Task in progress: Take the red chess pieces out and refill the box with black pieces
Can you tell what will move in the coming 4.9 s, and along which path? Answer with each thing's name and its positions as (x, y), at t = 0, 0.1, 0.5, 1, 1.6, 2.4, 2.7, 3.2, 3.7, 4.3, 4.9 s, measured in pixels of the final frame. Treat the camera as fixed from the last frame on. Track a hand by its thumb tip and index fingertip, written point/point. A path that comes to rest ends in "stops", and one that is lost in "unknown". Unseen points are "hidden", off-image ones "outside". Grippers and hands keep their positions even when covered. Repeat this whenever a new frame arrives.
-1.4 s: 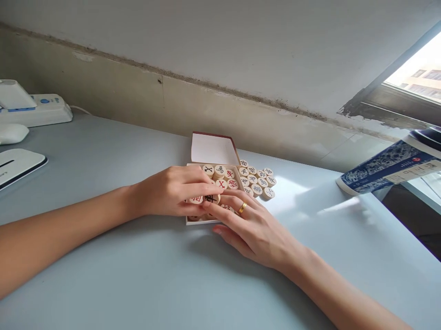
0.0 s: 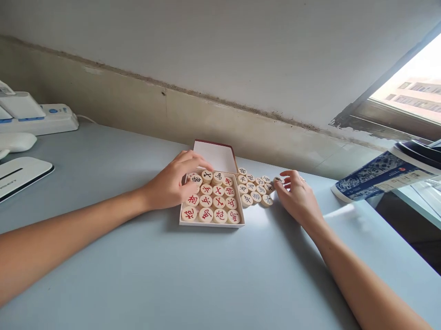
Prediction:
round chess piece with black character: (196, 178) (196, 178) (196, 178) (196, 178) (194, 178) (201, 187) (220, 203) (270, 174) (277, 182) hidden hidden
round chess piece with black cross-shaped character: (207, 175) (207, 175) (207, 175) (207, 175) (207, 175) (207, 175) (207, 175) (208, 176) (210, 177) (214, 182) (225, 210)
left hand: (191, 179)/(210, 173) (193, 168)/(207, 161) (198, 163)/(195, 174) (197, 163)/(193, 175) (198, 175)/(197, 174) (201, 189)/(211, 186) (219, 210)/(215, 202) (207, 179)/(211, 182) (205, 182)/(207, 181) (213, 189)/(208, 187) (228, 216)/(205, 219)
right hand: (276, 180)/(278, 179) (275, 180)/(276, 182) (273, 178)/(268, 179) (223, 228)/(221, 222) (226, 224)/(225, 221) (226, 224)/(225, 220) (228, 220)/(220, 209) (268, 177)/(270, 175) (281, 180)/(275, 181) (269, 180)/(263, 174) (233, 219)/(224, 218)

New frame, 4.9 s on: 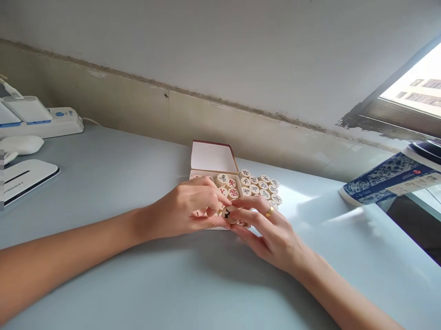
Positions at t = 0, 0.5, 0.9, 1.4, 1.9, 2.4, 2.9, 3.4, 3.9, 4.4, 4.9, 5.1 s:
round chess piece with black cross-shaped character: (227, 213) (278, 181) (275, 182) (274, 183) hidden hidden hidden hidden hidden hidden hidden hidden
round chess piece with black character: (223, 179) (223, 179) (223, 179) (223, 179) (216, 181) (229, 204) (242, 194) (276, 191) hidden hidden hidden hidden
left hand: (230, 220)/(206, 222) (223, 196)/(230, 184) (224, 199)/(226, 195) (220, 199)/(228, 184) (219, 199)/(223, 194) (207, 227)/(231, 230) (211, 203)/(223, 198) (197, 168)/(204, 168) (199, 168)/(206, 168) (200, 175)/(199, 177) (203, 180)/(201, 182) (202, 179)/(200, 181)
right hand: (235, 222)/(226, 221) (279, 176)/(285, 180) (276, 177)/(279, 182) (280, 176)/(281, 179) (278, 175)/(277, 183) (239, 212)/(228, 207) (248, 201)/(244, 201) (279, 182)/(281, 188) (272, 177)/(273, 185) (227, 229)/(226, 232) (225, 227)/(224, 226) (226, 226)/(226, 228)

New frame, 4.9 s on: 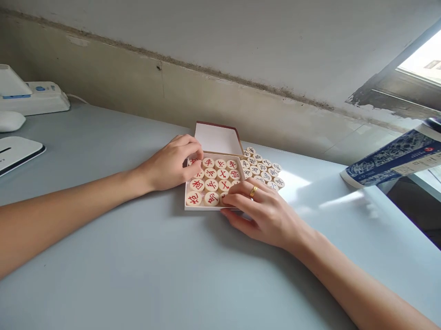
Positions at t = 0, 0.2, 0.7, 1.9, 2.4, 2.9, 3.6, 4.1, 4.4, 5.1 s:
round chess piece with red character: (192, 162) (193, 163) (193, 160) hidden hidden hidden hidden hidden (178, 156) (178, 156)
left hand: (200, 161)/(198, 164) (199, 159)/(198, 163) (197, 163)/(199, 168) (201, 152)/(198, 162) (197, 150)/(192, 162) (198, 151)/(193, 162) (198, 151)/(194, 160) (209, 144)/(211, 149) (195, 181)/(200, 186) (196, 219)/(196, 217)
right hand: (223, 207)/(222, 207) (225, 206)/(224, 208) (225, 208)/(224, 209) (224, 208)/(222, 214) (223, 213)/(221, 220) stops

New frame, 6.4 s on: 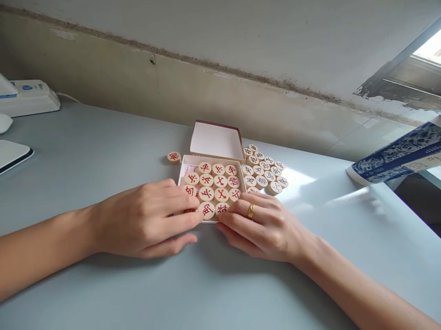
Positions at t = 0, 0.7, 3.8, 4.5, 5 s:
left hand: (189, 227)/(200, 224) (187, 216)/(199, 216) unknown

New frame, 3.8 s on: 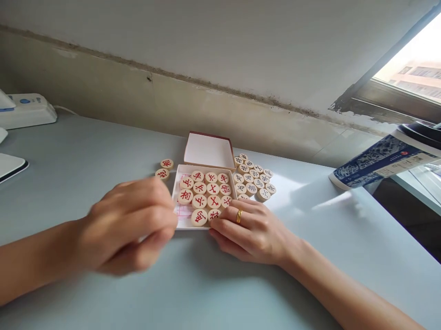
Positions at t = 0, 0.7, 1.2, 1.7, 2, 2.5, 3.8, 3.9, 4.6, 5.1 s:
round red elephant chess piece: (185, 196) (183, 201) (179, 205) (168, 193) (162, 187) hidden (161, 182) stops
round red horse chess piece: (199, 217) (199, 217) (199, 217) (199, 217) (199, 217) (199, 217) (199, 217) (198, 215) (193, 216) (187, 214)
round red cannon chess piece: (214, 215) (214, 215) (214, 215) (214, 215) (214, 215) (214, 215) (214, 215) (214, 215) (214, 215) (203, 216)
right hand: (211, 227)/(214, 231) (212, 225)/(214, 231) (212, 227)/(214, 231) (212, 227)/(213, 229) (213, 227)/(214, 230) (216, 224)/(211, 227) (213, 226)/(211, 230) (213, 227)/(212, 229) (188, 276)/(203, 282) (201, 251)/(199, 255)

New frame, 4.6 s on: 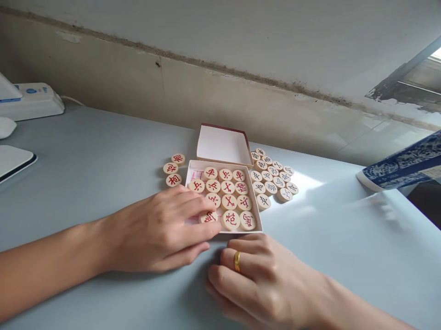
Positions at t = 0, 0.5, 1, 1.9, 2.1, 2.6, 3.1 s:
round red cannon chess piece: (170, 169) (170, 169) (170, 169) (170, 169) (170, 169) (183, 166) (184, 166)
round red elephant chess piece: (174, 181) (174, 181) hidden hidden hidden (171, 165) (170, 167)
round red horse chess piece: (209, 218) (203, 217) (186, 193) hidden hidden hidden (177, 174)
round red cannon chess piece: (231, 220) (219, 219) stops
left hand: (201, 235)/(220, 229) (196, 231)/(209, 236) (186, 190)/(198, 191) (178, 191)/(171, 200) (175, 182)/(162, 192) (172, 182)/(168, 190) (195, 228)/(209, 224)
right hand: (204, 285)/(219, 291) (219, 259)/(216, 263) (221, 245)/(210, 237) (221, 246)/(211, 240) (221, 246)/(210, 239) (221, 246)/(211, 239) (222, 240)/(213, 238)

